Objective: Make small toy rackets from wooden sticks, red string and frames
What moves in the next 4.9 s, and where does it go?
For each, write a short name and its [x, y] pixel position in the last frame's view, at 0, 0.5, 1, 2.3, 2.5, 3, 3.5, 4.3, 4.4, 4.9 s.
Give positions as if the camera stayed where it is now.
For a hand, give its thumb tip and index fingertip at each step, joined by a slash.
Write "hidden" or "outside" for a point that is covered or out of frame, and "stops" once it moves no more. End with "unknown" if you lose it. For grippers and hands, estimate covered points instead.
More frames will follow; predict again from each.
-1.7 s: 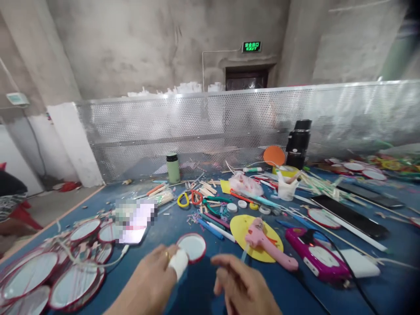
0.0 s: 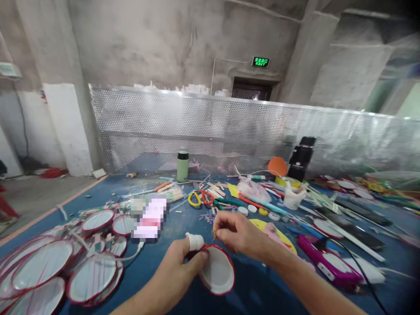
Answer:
small round red-rimmed frame: [217, 270] [216, 277] [218, 279] [186, 223] [190, 227] [194, 236] [196, 243] [189, 253] [189, 252] [190, 259]
yellow elastic string: [214, 236] [212, 250] [222, 253] [184, 231] [183, 227] [188, 237] [191, 244] hidden hidden hidden
left hand: [210, 251]/[208, 259] [217, 259]/[212, 262] [224, 289]/[222, 281] [181, 213]/[177, 216] [183, 215]/[179, 218] [188, 220]/[185, 222] [190, 226]/[188, 228] [180, 240]/[186, 231] [181, 239]/[187, 228] [189, 241]/[197, 236]
right hand: [219, 234]/[217, 235] [214, 249]/[218, 256] [221, 226]/[222, 240] [195, 271]/[184, 260] [194, 268]/[185, 255] [200, 252]/[194, 230] [201, 242]/[195, 245] [221, 224]/[222, 229] [221, 226]/[222, 232] [217, 227]/[218, 232]

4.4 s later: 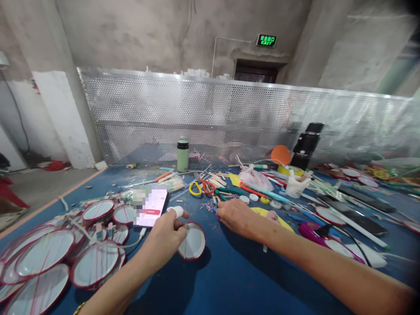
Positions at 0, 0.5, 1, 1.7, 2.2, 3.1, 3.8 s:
small round red-rimmed frame: [191, 242] [192, 248] [192, 259] [195, 259] [190, 245] [199, 239] [206, 262]
pink-red elastic string: hidden [214, 220] [206, 237] [205, 235] [202, 229] [199, 237] [204, 258]
left hand: [182, 229]/[188, 218] [190, 230]/[198, 225] [203, 237]/[203, 242] [208, 237]/[203, 240] [194, 221]/[196, 225] [195, 218]/[198, 215] [197, 249]/[197, 261]
right hand: [223, 216]/[223, 222] [218, 217]/[220, 222] [212, 233]/[214, 239] [204, 233]/[208, 237] [207, 228]/[210, 246] [204, 230]/[205, 239] [207, 263]/[205, 241]

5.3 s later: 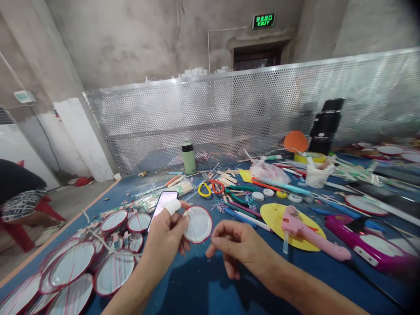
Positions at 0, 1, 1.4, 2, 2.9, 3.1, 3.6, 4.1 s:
small round red-rimmed frame: [197, 225] [198, 225] [201, 229] [207, 237] [214, 244] [214, 244] [210, 240] [210, 242]
pink-red elastic string: [194, 227] [194, 230] [198, 233] [204, 240] [211, 245] [211, 245] [208, 242] [207, 244]
left hand: [194, 215]/[189, 209] [196, 217]/[190, 210] [200, 218]/[192, 213] [205, 224]/[199, 218] [212, 231]/[207, 222] [212, 231]/[208, 228] [211, 228]/[205, 235] [210, 231]/[202, 241]
right hand: [209, 240]/[212, 246] [200, 246]/[206, 255] [208, 251]/[205, 254] [214, 252]/[203, 250] [206, 243]/[195, 237] [207, 240]/[195, 238] [210, 239]/[210, 237] [237, 222]/[229, 220]

